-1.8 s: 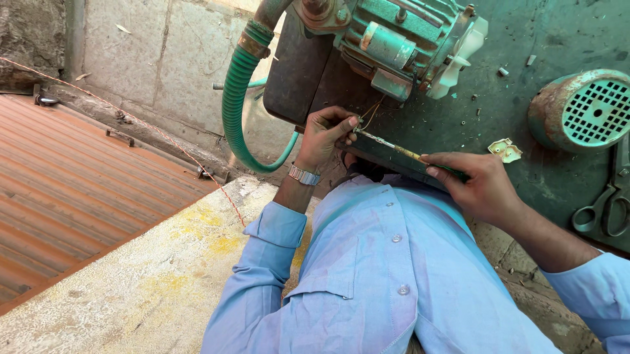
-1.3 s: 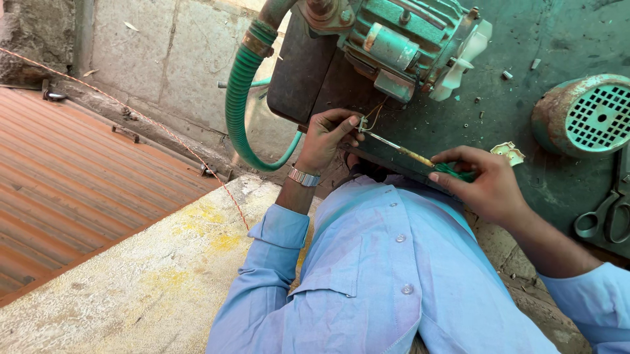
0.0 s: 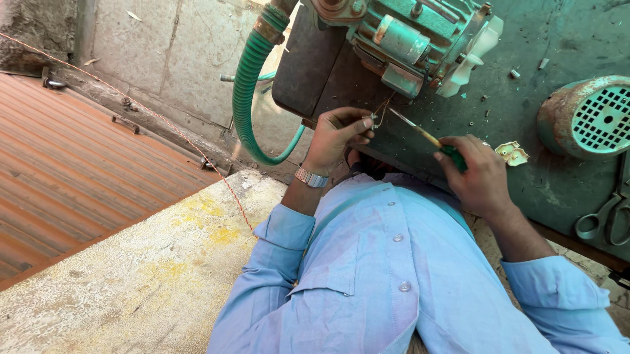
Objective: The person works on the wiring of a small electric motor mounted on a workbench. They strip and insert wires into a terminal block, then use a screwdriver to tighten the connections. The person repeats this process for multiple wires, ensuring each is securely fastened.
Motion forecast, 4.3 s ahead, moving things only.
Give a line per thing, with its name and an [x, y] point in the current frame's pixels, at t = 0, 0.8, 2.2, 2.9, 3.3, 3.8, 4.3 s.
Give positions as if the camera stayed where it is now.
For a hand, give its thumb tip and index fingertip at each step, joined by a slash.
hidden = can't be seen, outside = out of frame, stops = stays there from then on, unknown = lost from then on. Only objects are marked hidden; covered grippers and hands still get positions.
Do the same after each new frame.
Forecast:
green-handled screwdriver: [429, 138] [437, 151] [416, 158] [470, 121] [457, 108] stops
left hand: [367, 120]/[371, 115] [358, 116]/[362, 105] [361, 122]/[367, 112] [367, 116]/[366, 108] [368, 116]/[372, 114] [378, 125]/[375, 123] [380, 120]/[381, 118]
right hand: [436, 156]/[443, 145] [449, 174]/[450, 154] [436, 175]/[429, 161] [475, 145]/[483, 136] [437, 137]/[443, 125] [385, 108]/[380, 115] [415, 112]/[419, 108]

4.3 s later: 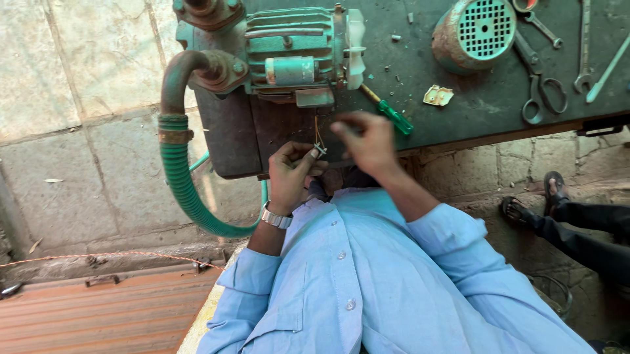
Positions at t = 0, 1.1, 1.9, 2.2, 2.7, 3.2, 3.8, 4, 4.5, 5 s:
two-pin plug insert with wires: [320, 149] [316, 156] [319, 154] [318, 152] [305, 153] [308, 156] [310, 157] [309, 153] [303, 154] [301, 157]
cream plug casing half: [445, 96] [358, 142] [320, 154] [307, 159] [296, 159] [292, 159] [303, 159] [310, 162] [301, 153] [306, 159]
left hand: [315, 151]/[315, 148] [304, 150]/[307, 145] [302, 160]/[302, 151] [325, 161]/[312, 149] [311, 156]/[295, 149] [295, 166]/[293, 149] [307, 163]/[300, 154] [308, 163]/[301, 154] [303, 161]/[296, 141] [305, 161]/[298, 143]
right hand: [337, 129]/[339, 123] [361, 133]/[362, 125] [318, 143]/[317, 136] [321, 142]/[323, 135] [322, 140]/[324, 135] [313, 156]/[311, 147] [316, 156]/[307, 146] [314, 154]/[308, 145] [311, 158]/[301, 145] [309, 160]/[302, 147]

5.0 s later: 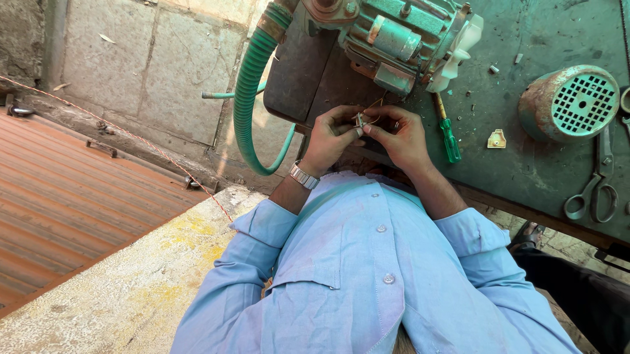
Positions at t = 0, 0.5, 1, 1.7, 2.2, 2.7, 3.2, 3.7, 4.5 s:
two-pin plug insert with wires: [359, 122] [356, 117] [361, 119] [363, 116] [368, 123] [368, 132] [356, 131] stops
cream plug casing half: [359, 128] [357, 120] [358, 121] [356, 109] [365, 129] [367, 135] [354, 134] [353, 121] [359, 128]
left hand: [361, 127]/[363, 108] [356, 122]/[358, 106] [361, 128]/[362, 107] [362, 127]/[362, 107] [360, 116]/[371, 120] [367, 137]/[365, 132] [357, 135]/[359, 120] [347, 129]/[339, 111] [351, 124]/[353, 120]
right hand: [365, 128]/[366, 113] [376, 127]/[377, 116] [378, 122]/[378, 105] [375, 117]/[374, 107] [387, 116]/[379, 117] [372, 118]/[368, 121] [367, 123]/[368, 123] [368, 121]/[370, 110] [371, 118]/[376, 106]

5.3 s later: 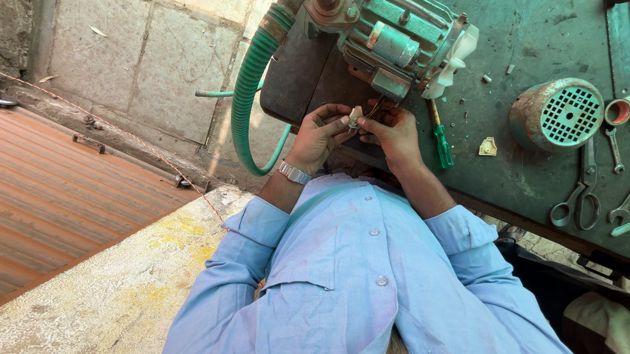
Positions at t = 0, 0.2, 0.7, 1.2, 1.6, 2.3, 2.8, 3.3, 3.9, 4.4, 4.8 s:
two-pin plug insert with wires: [353, 124] [354, 124] [354, 126] [356, 126] [357, 128] stops
cream plug casing half: [355, 115] [357, 115] [356, 116] [357, 115] [358, 117] [362, 126] [360, 125] stops
left hand: [345, 117]/[349, 109] [346, 117]/[349, 110] [352, 125]/[351, 111] [351, 121]/[352, 111] [352, 120]/[352, 115] [360, 127]/[365, 117] [355, 126]/[364, 114] [352, 123]/[361, 111] [351, 124]/[359, 112] [356, 127]/[358, 111] [358, 128]/[361, 109]
right hand: [362, 120]/[369, 104] [361, 119]/[369, 104] [359, 120]/[370, 104] [366, 123]/[371, 104] [364, 123]/[371, 110] [372, 129]/[374, 113] [366, 123]/[368, 114] [363, 120]/[368, 115] [363, 120]/[368, 116] [360, 120]/[372, 115] [371, 113]/[372, 109]

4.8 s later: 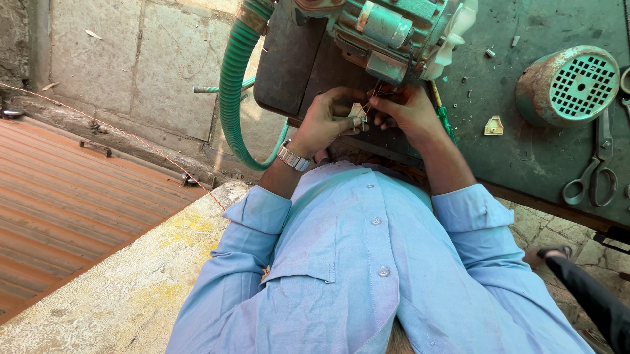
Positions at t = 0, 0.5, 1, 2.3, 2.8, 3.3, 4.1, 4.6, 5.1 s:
cream plug casing half: [357, 113] [364, 116] [367, 115] [370, 113] stops
left hand: [358, 119]/[360, 98] [364, 120]/[366, 107] [365, 120]/[364, 106] [370, 116]/[367, 104] [368, 115]/[368, 107] [364, 112]/[365, 108] [372, 115]/[369, 109] [372, 112]/[370, 105] [375, 114]/[377, 107]
right hand: [371, 102]/[372, 98] [371, 105]/[373, 96] [379, 106]/[379, 97] [377, 101]/[377, 97] [372, 99]/[377, 98] [372, 103]/[374, 101] [374, 109]/[377, 102] [374, 131]/[376, 120] [372, 129]/[377, 124]

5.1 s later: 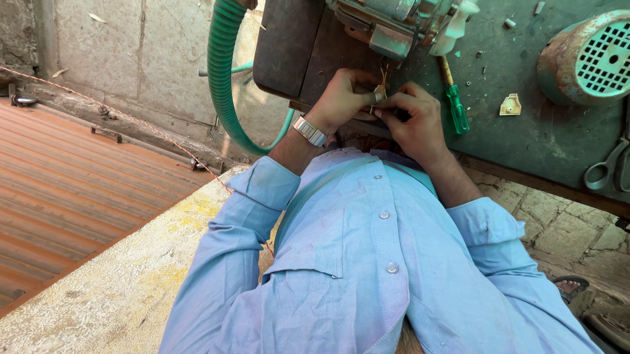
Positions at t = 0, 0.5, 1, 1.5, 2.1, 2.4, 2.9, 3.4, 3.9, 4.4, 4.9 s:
two-pin plug insert with wires: [375, 105] [378, 100] [380, 101] [387, 99] [383, 99] [383, 99] [381, 99] [382, 97] [380, 95] [381, 98] [383, 101]
cream plug casing half: [510, 105] [510, 105] [510, 105] [518, 96] [412, 87] [402, 84] [387, 88] [396, 92] [383, 98] [384, 94] [383, 93]
right hand: [378, 111]/[384, 104] [425, 88]/[434, 81] [534, 80]/[537, 68] [508, 95]/[528, 93] [420, 87]/[418, 77] [409, 88]/[413, 83] [388, 103]/[397, 98] [388, 103]/[394, 80] [383, 90]/[394, 90] [387, 88]/[396, 92] [391, 84]/[397, 86]

